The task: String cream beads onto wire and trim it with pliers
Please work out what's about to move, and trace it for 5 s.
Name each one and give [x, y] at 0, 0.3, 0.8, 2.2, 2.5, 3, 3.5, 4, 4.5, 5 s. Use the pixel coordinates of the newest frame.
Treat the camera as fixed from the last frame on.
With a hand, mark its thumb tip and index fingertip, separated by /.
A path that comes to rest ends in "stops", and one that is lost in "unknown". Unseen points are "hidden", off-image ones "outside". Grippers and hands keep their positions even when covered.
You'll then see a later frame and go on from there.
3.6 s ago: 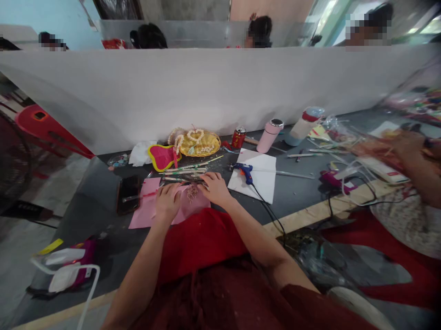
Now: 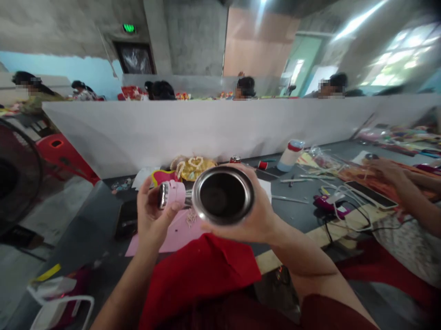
pink thermos bottle: [224, 195] [208, 202] [213, 201] hidden [252, 165] stops
pink and silver thermos lid: [172, 195] [184, 193] [202, 190] hidden [256, 153] stops
left hand: [178, 199]/[155, 176] [192, 206]/[161, 174] [212, 205]/[190, 173] [189, 220]/[190, 208] [190, 219]/[190, 208] [179, 218]/[179, 216] [181, 214]/[183, 213] [186, 216]/[184, 218] [176, 213]/[176, 214] [180, 214]/[180, 213]
right hand: [206, 221]/[221, 170] [202, 219]/[207, 191] [205, 217]/[210, 194] unknown

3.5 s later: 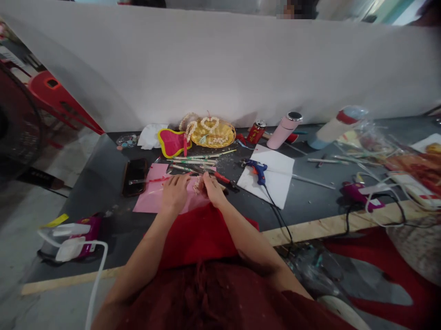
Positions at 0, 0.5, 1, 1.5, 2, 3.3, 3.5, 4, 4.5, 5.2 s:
right hand: [206, 172]/[202, 189] [197, 179]/[198, 193] [201, 178]/[200, 188] [202, 185]/[197, 182] [208, 184]/[201, 180] [205, 187]/[201, 185] [207, 187]/[202, 185] [197, 182]/[196, 186] [196, 181]/[196, 187] [199, 183]/[196, 183]

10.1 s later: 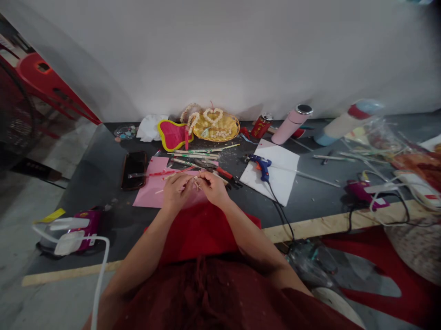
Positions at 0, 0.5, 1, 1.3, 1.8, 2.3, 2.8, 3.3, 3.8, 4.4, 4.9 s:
cutting pliers with red and cream handles: [216, 171] [216, 171] [216, 171] [210, 171] [227, 152] [203, 169] [201, 171] [201, 171] [202, 172] [206, 172] [206, 171]
thin cream stick: [194, 176] [188, 175] [186, 177] [185, 179] [184, 182] [170, 172] [175, 170] [179, 171] [181, 173] [187, 171] [188, 172]
left hand: [193, 180]/[196, 181] [188, 177]/[190, 174] [188, 177]/[190, 174] [189, 177]/[191, 174] [189, 177]/[191, 175] [174, 169]/[177, 167] [180, 165]/[183, 165] [185, 169]/[186, 173] [187, 172]/[189, 175] [182, 176]/[187, 173] [183, 178]/[189, 174]
right hand: [197, 179]/[196, 182] [201, 180]/[199, 180] [209, 176]/[207, 173] [215, 179]/[217, 174] [220, 167]/[223, 168] [211, 187]/[202, 172] [211, 189]/[202, 175] [212, 189]/[203, 175] [206, 185]/[208, 165] [214, 185]/[210, 167] [215, 184]/[211, 165]

